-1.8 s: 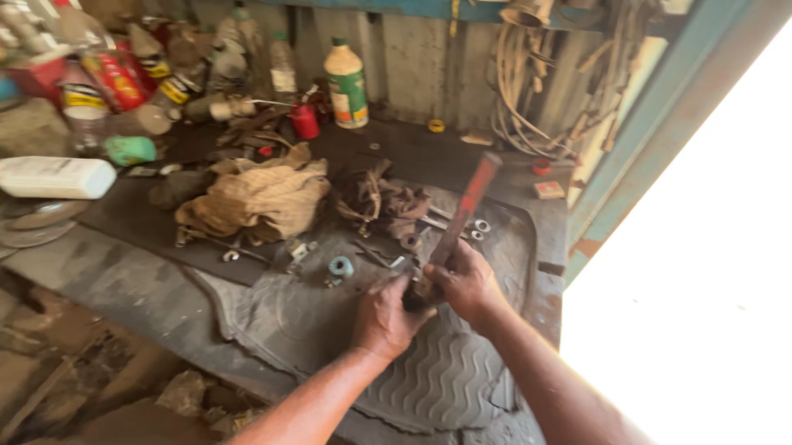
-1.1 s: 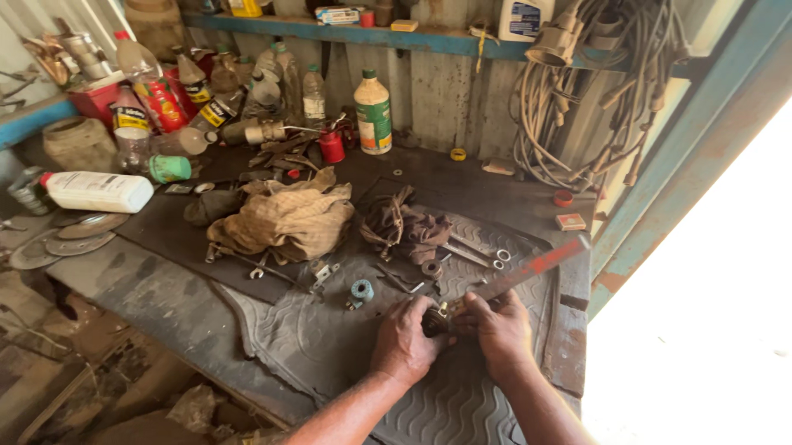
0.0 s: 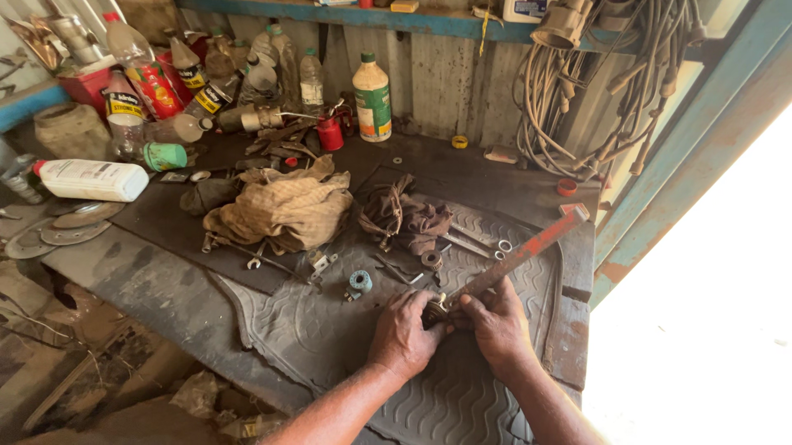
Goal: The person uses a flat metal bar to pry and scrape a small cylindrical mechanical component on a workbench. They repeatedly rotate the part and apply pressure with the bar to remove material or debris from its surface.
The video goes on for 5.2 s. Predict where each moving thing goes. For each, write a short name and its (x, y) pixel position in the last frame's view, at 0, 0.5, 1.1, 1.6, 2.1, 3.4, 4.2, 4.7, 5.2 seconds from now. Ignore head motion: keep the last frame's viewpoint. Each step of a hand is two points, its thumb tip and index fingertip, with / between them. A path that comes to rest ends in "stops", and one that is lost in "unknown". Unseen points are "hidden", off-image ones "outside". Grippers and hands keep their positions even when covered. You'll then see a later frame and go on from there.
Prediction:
left hand: (449, 324)/(435, 299) (450, 326)/(434, 302) (449, 326)/(433, 300) (449, 327)/(433, 305) (450, 326)/(435, 302) (450, 329)/(437, 302) (449, 328)/(435, 303) (449, 329)/(435, 300) (440, 326)/(430, 280)

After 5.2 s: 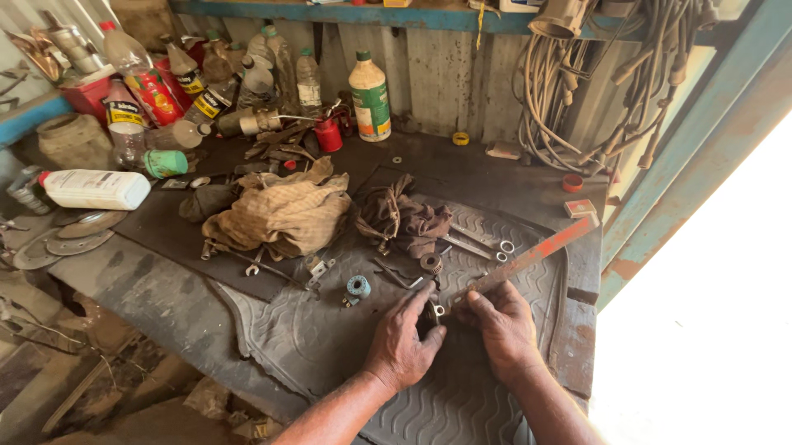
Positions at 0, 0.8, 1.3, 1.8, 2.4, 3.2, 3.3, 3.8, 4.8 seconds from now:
flat red metal hacksaw blade: (520, 263) (511, 259) (511, 257) (510, 254) (515, 256) (500, 237) (488, 232) (480, 226) (552, 330)
small cylindrical metal component with brass fitting: (432, 316) (437, 315) (437, 313) (437, 317) (437, 316) (437, 311) (435, 312) (437, 313) (445, 340)
left hand: (441, 329)/(429, 283) (436, 326)/(429, 281) (437, 325)/(430, 281) (442, 332)/(429, 278) (441, 333)/(430, 278) (443, 331)/(433, 280) (443, 332)/(435, 286) (446, 334)/(440, 295) (464, 364)/(452, 320)
right hand: (471, 295)/(470, 291) (461, 300)/(461, 295) (461, 301)/(460, 296) (463, 298)/(461, 297) (465, 298)/(462, 298) (458, 286)/(453, 287) (450, 297)/(450, 295) (448, 299)/(449, 296) (507, 390)/(518, 393)

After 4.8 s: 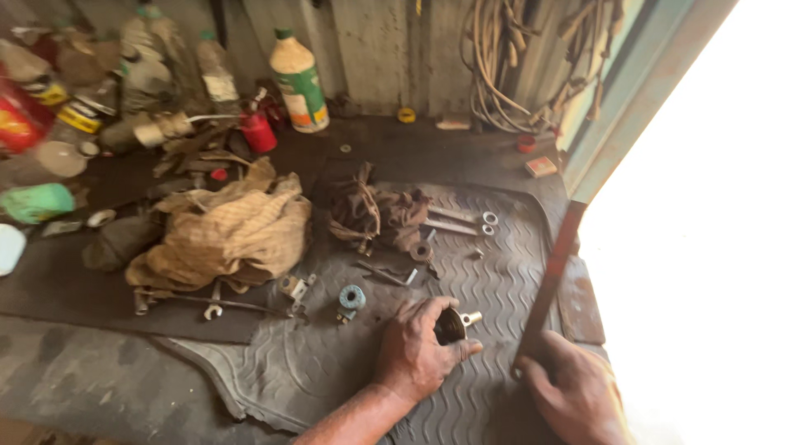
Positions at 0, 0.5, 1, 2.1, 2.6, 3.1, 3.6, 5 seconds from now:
flat red metal hacksaw blade: (548, 288) (504, 315) (541, 305) (602, 406) (610, 412) (612, 415) (608, 408) (594, 390)
left hand: (478, 346)/(452, 304) (479, 348)/(451, 310) (477, 346)/(443, 310) (473, 338)/(455, 311) (472, 339)/(454, 312) (473, 339)/(458, 311) (475, 338)/(453, 308) (472, 330)/(446, 310)
right hand: (521, 357)/(530, 355) (533, 363)/(503, 335) (527, 351)/(503, 339) (493, 345)/(480, 326) (492, 344)/(477, 324) (493, 339)/(482, 318) (496, 336)/(485, 318) (483, 325)/(473, 300)

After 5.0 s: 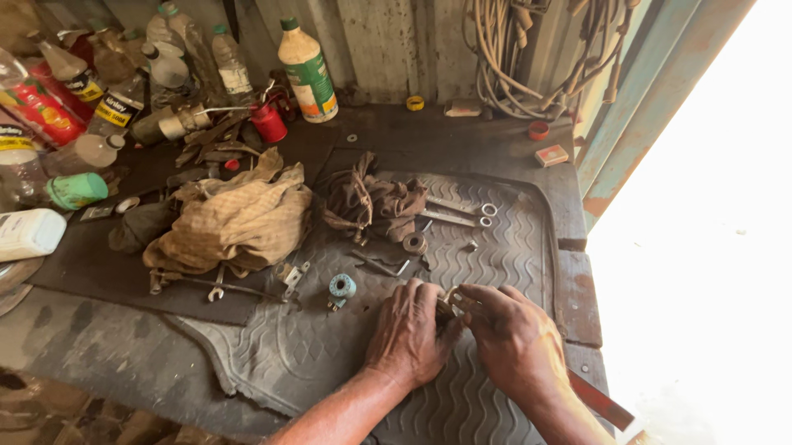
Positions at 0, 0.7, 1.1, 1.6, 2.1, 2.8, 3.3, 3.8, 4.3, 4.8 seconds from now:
flat red metal hacksaw blade: (579, 388) (558, 361) (560, 370) (447, 287) (450, 284) (453, 284) (454, 284) (467, 290) (460, 285) (456, 289)
right hand: (471, 315)/(463, 290) (457, 289)/(455, 278) (454, 286)/(452, 280) (452, 287)/(451, 278) (452, 288)/(453, 279) (454, 288)/(458, 281) (454, 284)/(460, 276) (455, 289)/(459, 280) (460, 288)/(468, 283) (451, 290)/(461, 285)

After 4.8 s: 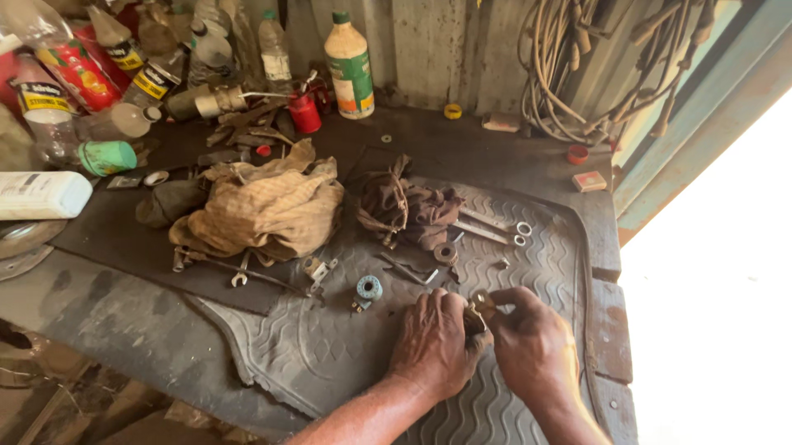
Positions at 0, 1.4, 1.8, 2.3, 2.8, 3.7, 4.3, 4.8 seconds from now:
flat red metal hacksaw blade: (485, 308) (482, 297) (594, 362) (610, 327) (628, 301) (593, 265) (564, 344) (645, 288)
left hand: (484, 338)/(462, 311) (478, 338)/(456, 310) (487, 339)/(456, 311) (488, 338)/(467, 294) (474, 339)/(471, 301) (476, 347)/(482, 316) (480, 340)/(481, 310) (483, 346)/(474, 288)
right hand: (481, 309)/(490, 304) (470, 302)/(479, 298) (556, 279)/(556, 271) (542, 355)/(548, 344) (527, 332)/(532, 308) (500, 327)/(503, 319) (494, 351)/(491, 342) (539, 317)/(534, 305)

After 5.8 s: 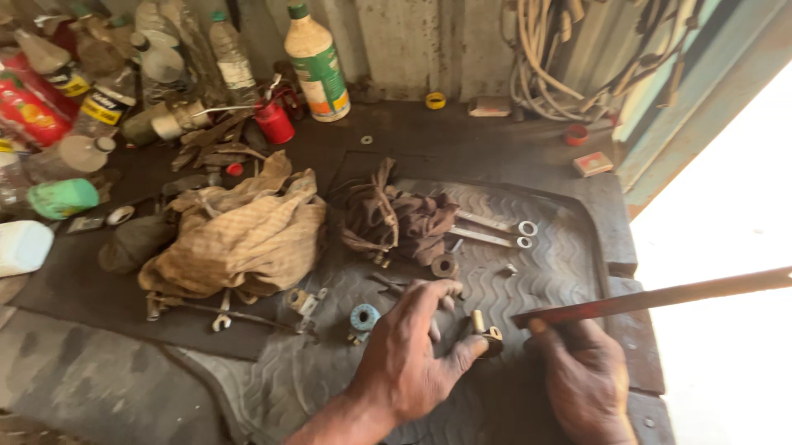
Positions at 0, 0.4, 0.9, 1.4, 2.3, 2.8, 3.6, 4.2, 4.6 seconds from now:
flat red metal hacksaw blade: (662, 297) (616, 390) (537, 421) outside stops
small cylindrical metal component with brass fitting: (484, 339) (474, 337) (441, 356) (499, 394) (440, 372) (374, 353) (481, 346) (489, 354) (490, 355)
left hand: (481, 348)/(454, 292) (487, 365)/(490, 323) (461, 380)/(453, 346) (528, 424)/(519, 386) (463, 390)/(452, 348) (394, 366)/(381, 323) (499, 360)/(487, 322) (487, 368)/(497, 329) (486, 373)/(499, 330)
right hand: (538, 326)/(532, 313) (527, 332)/(524, 313) (499, 336)/(484, 301) (515, 392)/(502, 383) (565, 337)/(552, 320) (551, 367)/(550, 354) (532, 295)/(531, 281) (515, 355)/(513, 337) (515, 356)/(515, 344)

